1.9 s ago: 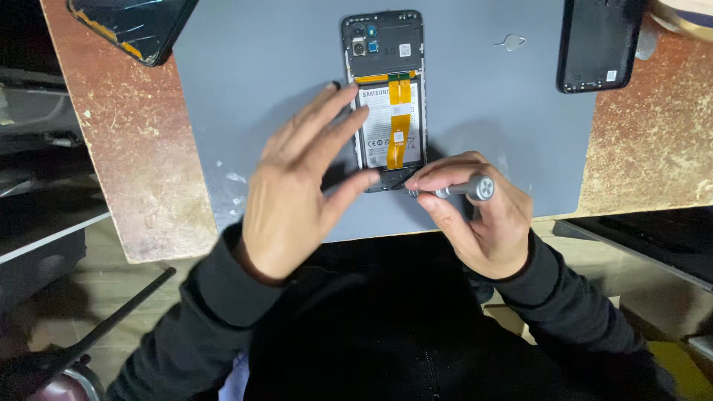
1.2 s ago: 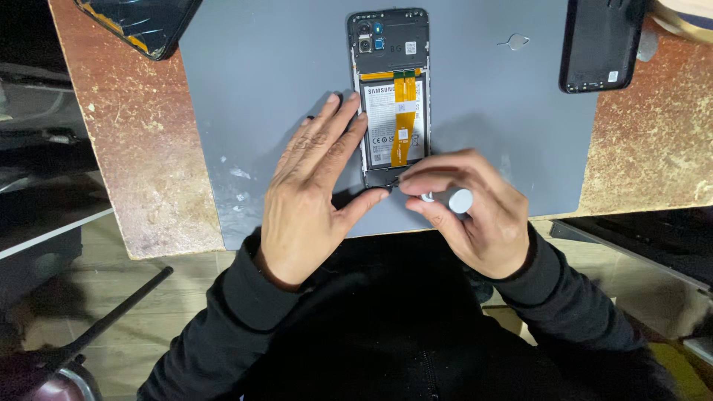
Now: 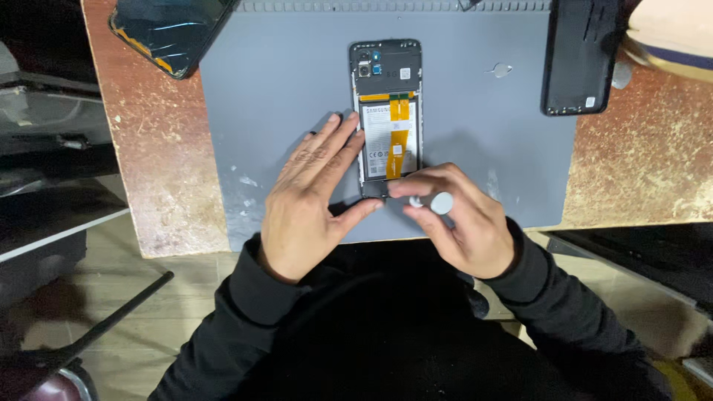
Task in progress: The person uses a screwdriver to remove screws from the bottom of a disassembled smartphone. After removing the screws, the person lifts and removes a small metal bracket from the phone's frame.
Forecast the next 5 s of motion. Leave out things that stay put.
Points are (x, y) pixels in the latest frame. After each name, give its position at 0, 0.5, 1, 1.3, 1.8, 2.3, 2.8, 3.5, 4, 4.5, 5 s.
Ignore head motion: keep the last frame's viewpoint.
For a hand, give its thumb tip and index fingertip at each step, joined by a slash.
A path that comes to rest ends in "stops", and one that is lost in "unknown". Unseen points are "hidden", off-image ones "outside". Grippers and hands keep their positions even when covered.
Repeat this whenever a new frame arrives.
silver precision screwdriver: (426, 202) (433, 203) (427, 206) (419, 205) (420, 211) (426, 205) (424, 214) (438, 202) (474, 123) hidden hidden
left hand: (384, 197)/(361, 132) (381, 195)/(360, 132) (381, 195)/(360, 133) (381, 195)/(360, 133) (381, 196)/(360, 133) (383, 195)/(360, 132) (383, 195)/(360, 134) (385, 197)/(361, 133) (370, 154)/(361, 113) unknown
right hand: (410, 209)/(401, 188) (410, 209)/(404, 190) (396, 213)/(400, 194) (402, 209)/(399, 194) (394, 210)/(403, 190) (402, 209)/(404, 192) (395, 216)/(406, 192) (419, 202)/(418, 188) (444, 124)/(452, 108) unknown

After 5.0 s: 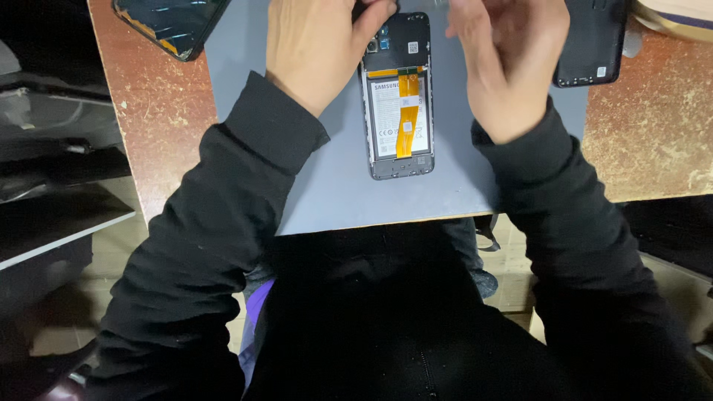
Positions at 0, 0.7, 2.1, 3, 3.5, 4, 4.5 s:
silver precision screwdriver: hidden (453, 157) (451, 157) (451, 160) (447, 162) (433, 166) (432, 160)
right hand: (471, 0)/(460, 12) (431, 159)/(432, 148) (428, 159)/(431, 148) (427, 160)/(428, 151) (422, 163)/(425, 151) (409, 174)/(406, 161) (412, 172)/(402, 160)

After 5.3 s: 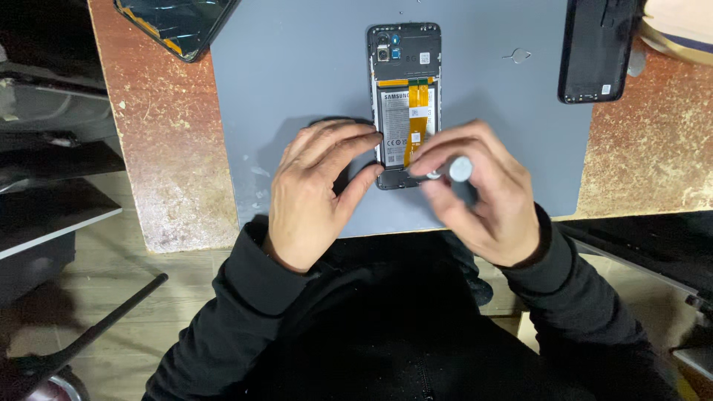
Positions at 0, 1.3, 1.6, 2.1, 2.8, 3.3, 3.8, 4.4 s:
silver precision screwdriver: (441, 172) (443, 166) (441, 171) (446, 166) (474, 147) (503, 108) (545, 108) (491, 155)
tiny phone screw: hidden hidden hidden hidden (397, 168) (417, 129) (409, 78) (400, 14)
left hand: (381, 162)/(379, 138) (382, 162)/(379, 138) (381, 162)/(379, 139) (383, 161)/(379, 138) (392, 163)/(390, 148) (416, 134)/(407, 129) (407, 5)/(401, 14) (397, 78)/(397, 66)
right hand: (424, 181)/(420, 168) (417, 181)/(426, 156) (413, 180)/(424, 158) (421, 180)/(417, 163) (451, 158)/(459, 131) (480, 112)/(493, 90) (533, 106)/(552, 92) (460, 158)/(468, 148)

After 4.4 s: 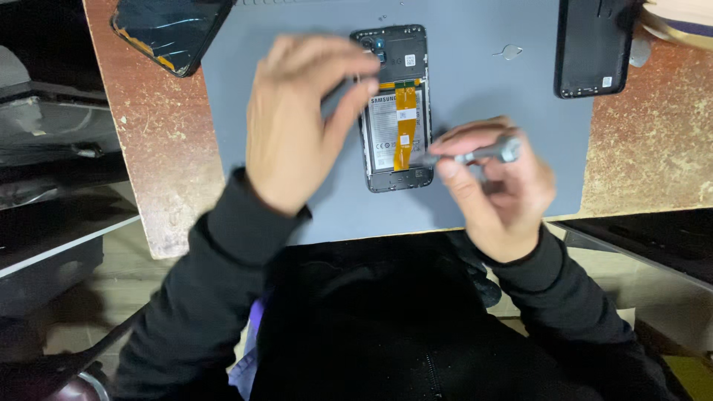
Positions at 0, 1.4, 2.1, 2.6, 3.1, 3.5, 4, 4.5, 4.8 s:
silver precision screwdriver: (474, 155) (404, 175) (383, 177) (383, 192) (389, 186) (393, 186) (399, 171) (393, 183) (396, 183)
left hand: (375, 82)/(377, 69) (376, 185)/(362, 147) (374, 185)/(360, 147) (369, 183)/(356, 173) (370, 186)/(357, 178) (366, 180)/(359, 180) stops
right hand: (443, 159)/(449, 149) (381, 188)/(396, 167) (374, 190)/(365, 174) (367, 202)/(362, 194) (371, 194)/(369, 180) (365, 204)/(374, 180) (383, 181)/(382, 168) (380, 190)/(375, 178) (387, 187)/(378, 175)

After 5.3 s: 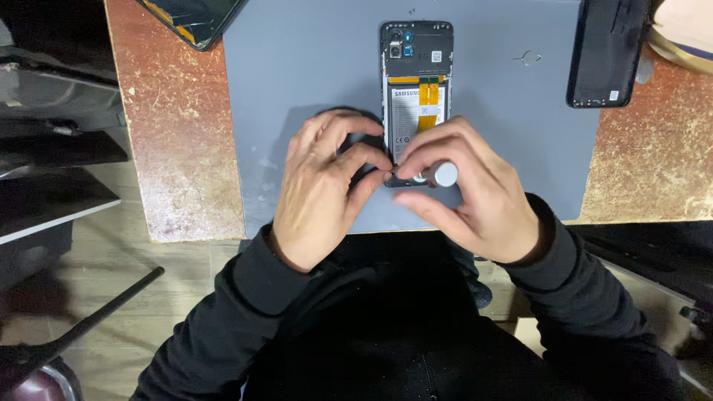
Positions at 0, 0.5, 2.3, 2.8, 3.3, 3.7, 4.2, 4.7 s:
silver precision screwdriver: (428, 175) (453, 169) (465, 187) (447, 187) (437, 193) (433, 190) (434, 186) (424, 191)
right hand: (401, 188)/(404, 168) (427, 177)/(435, 158) (439, 189)/(452, 179) (421, 190)/(434, 181) (417, 197)/(419, 184) (404, 197)/(409, 183) (410, 196)/(412, 172) (401, 197)/(401, 183)

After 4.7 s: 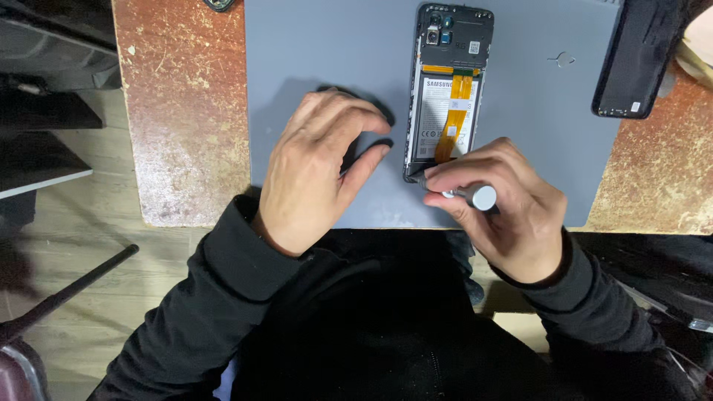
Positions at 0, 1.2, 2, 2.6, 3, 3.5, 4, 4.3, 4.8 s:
silver precision screwdriver: (459, 194) (488, 183) (476, 189) (464, 197) (464, 188) (456, 188) (461, 187) (459, 191) (458, 183)
left hand: (386, 141)/(380, 134) (391, 144)/(385, 137) (389, 143)/(383, 134) (388, 144)/(382, 135) (386, 146)/(381, 137) (409, 177)/(416, 159) (399, 161)/(410, 150) stops
right hand: (433, 198)/(433, 183) (471, 187)/(467, 174) (460, 191)/(456, 187) (432, 194)/(439, 180) (438, 194)/(437, 174) (429, 197)/(423, 179) (431, 192)/(433, 176) (433, 204)/(424, 180) (420, 195)/(429, 175)

